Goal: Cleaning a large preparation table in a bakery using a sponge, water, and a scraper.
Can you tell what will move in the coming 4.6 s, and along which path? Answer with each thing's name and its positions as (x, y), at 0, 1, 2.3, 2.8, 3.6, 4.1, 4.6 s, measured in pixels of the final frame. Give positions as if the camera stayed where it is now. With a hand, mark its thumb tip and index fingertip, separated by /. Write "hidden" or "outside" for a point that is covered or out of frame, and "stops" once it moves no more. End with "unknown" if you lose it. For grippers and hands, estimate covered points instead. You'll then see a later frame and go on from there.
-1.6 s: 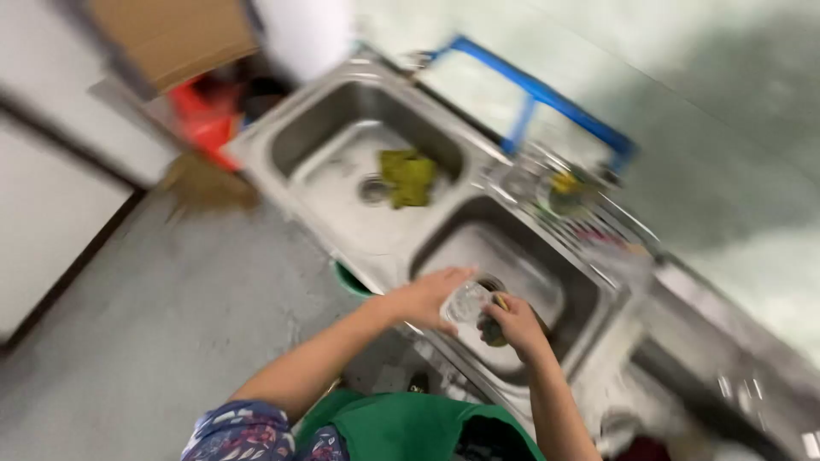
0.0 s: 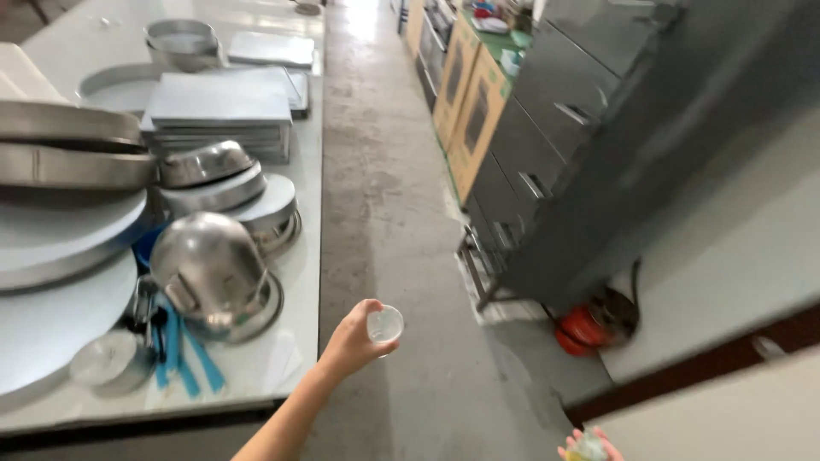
clear plastic cup: (383, 325) (379, 92) outside outside outside outside outside
yellow and green sponge: (586, 447) hidden hidden (414, 22) outside outside outside
left hand: (392, 346)/(381, 312) (383, 113)/(368, 101) (371, 2)/outside outside outside outside outside
right hand: (591, 422)/(591, 407) (474, 157)/(470, 165) unknown

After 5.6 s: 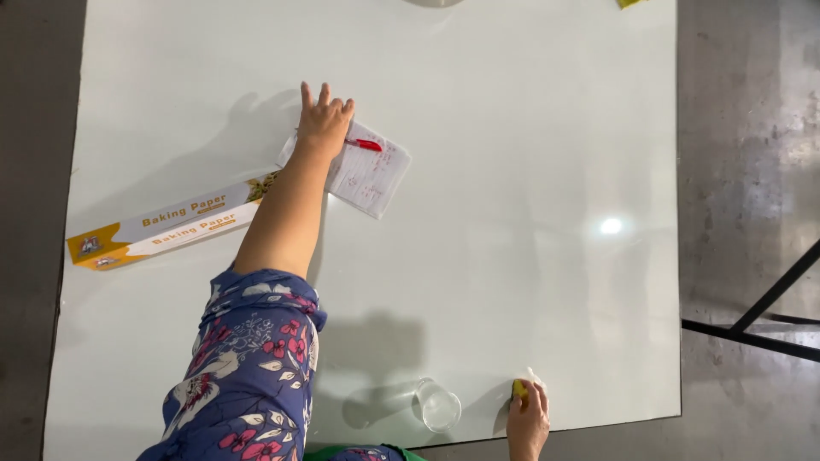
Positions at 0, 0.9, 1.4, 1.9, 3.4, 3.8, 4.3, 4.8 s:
yellow and green sponge: (520, 389) (513, 392) (544, 413) outside outside outside outside outside
baking paper box: (177, 223) (167, 208) (383, 212) (598, 216) outside outside outside outside
white paper note: (359, 166) (150, 124) (401, 146) (644, 168) outside outside outside outside
red pen: (352, 142) (94, 146) hidden hidden outside outside outside outside
left hand: (332, 128)/(346, 104) (114, 200)/(114, 180) unknown
right hand: (520, 400)/(521, 385) (508, 406)/(513, 385) (544, 412)/(557, 400) outside outside outside outside outside

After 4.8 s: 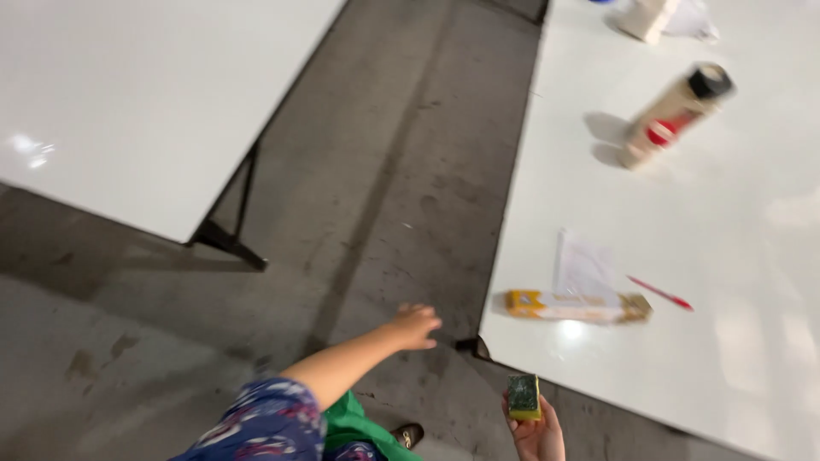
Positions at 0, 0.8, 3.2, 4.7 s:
yellow and green sponge: (524, 397) (167, 193) hidden hidden
left hand: (430, 345)/(430, 331) (109, 215)/(100, 207) (64, 192)/(48, 200) (53, 182)/(43, 196)
right hand: (543, 401)/(522, 390) (168, 203)/(171, 197) (143, 118)/(142, 114) (44, 127)/(36, 115)

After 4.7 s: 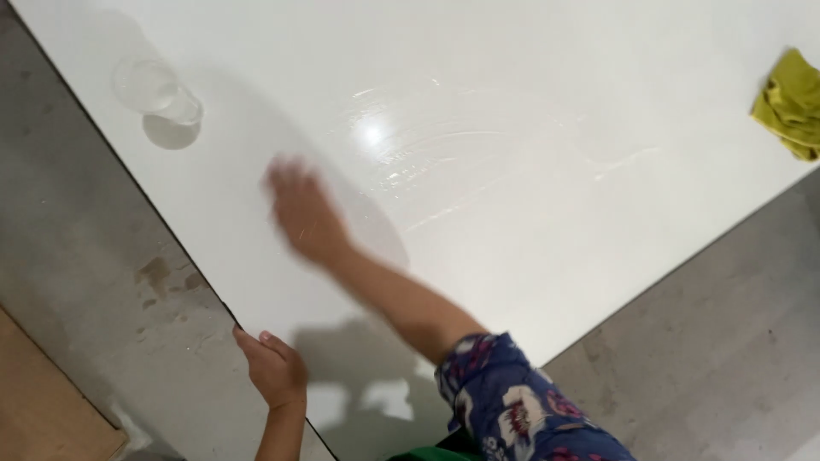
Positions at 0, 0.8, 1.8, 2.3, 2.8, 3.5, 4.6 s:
yellow and green sponge: hidden hidden hidden hidden (533, 311) (571, 243) hidden
right hand: (284, 209)/(281, 177) (397, 340)/(387, 320) (496, 306)/(505, 274) (561, 250)/(584, 225) (533, 298)/(540, 301) (573, 229)/(590, 228) (284, 201)/(264, 176)

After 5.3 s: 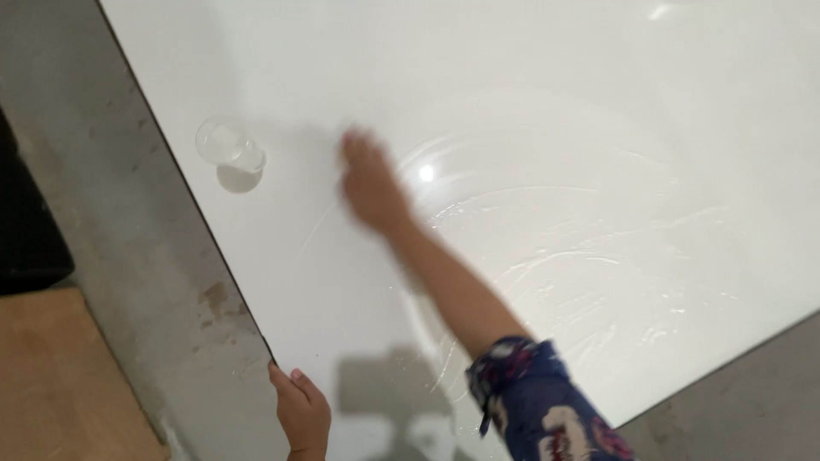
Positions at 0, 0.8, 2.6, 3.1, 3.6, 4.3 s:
left hand: (296, 374)/(275, 363) (252, 156)/(181, 113) (662, 191)/(630, 156) (597, 274)/(579, 246) stops
right hand: (354, 177)/(354, 143) (499, 261)/(512, 229) outside outside outside outside

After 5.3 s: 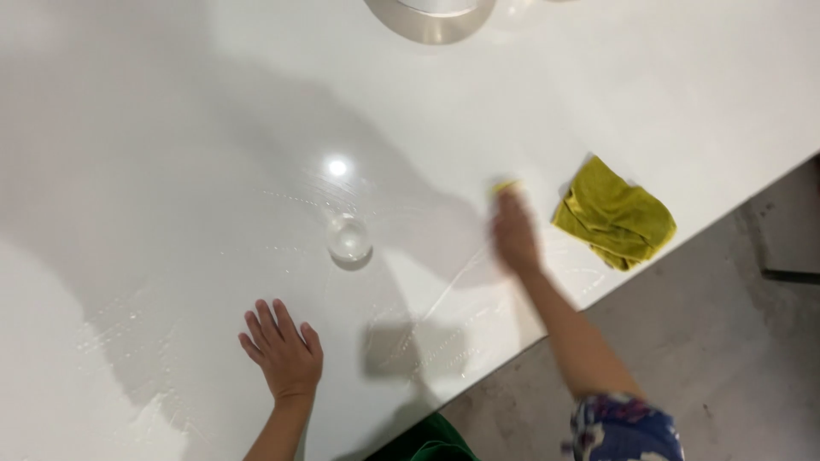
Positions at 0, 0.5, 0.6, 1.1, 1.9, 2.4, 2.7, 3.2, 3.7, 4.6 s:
clear plastic cup: (348, 238) (348, 238) (348, 238) (348, 238) (348, 238) (348, 238) (348, 238) (348, 238) (350, 248) (619, 161)
yellow and green sponge: (505, 191) (440, 231) (523, 155) (416, 187) hidden hidden (672, 99) (498, 219) (504, 191) (644, 177)
yellow-green cloth: (614, 215) (614, 215) (614, 215) (614, 215) (614, 215) (625, 218) (490, 74) (258, 32) (258, 32) hidden
left hand: (301, 329)/(272, 303) (300, 329)/(268, 305) (300, 330)/(268, 305) (303, 333)/(268, 307) (447, 305)/(443, 285) (593, 225)/(593, 210) (460, 125)/(455, 87) (357, 204)/(309, 174) (387, 256)/(326, 228) (639, 168)/(620, 136)
right hand: (489, 226)/(494, 199) (449, 251)/(446, 243) (504, 185)/(513, 160) (428, 202)/(422, 188) (594, 103)/(592, 103) (608, 131)/(609, 132) (663, 110)/(667, 96) (516, 237)/(502, 217) (519, 209)/(503, 187) (655, 192)/(642, 177)

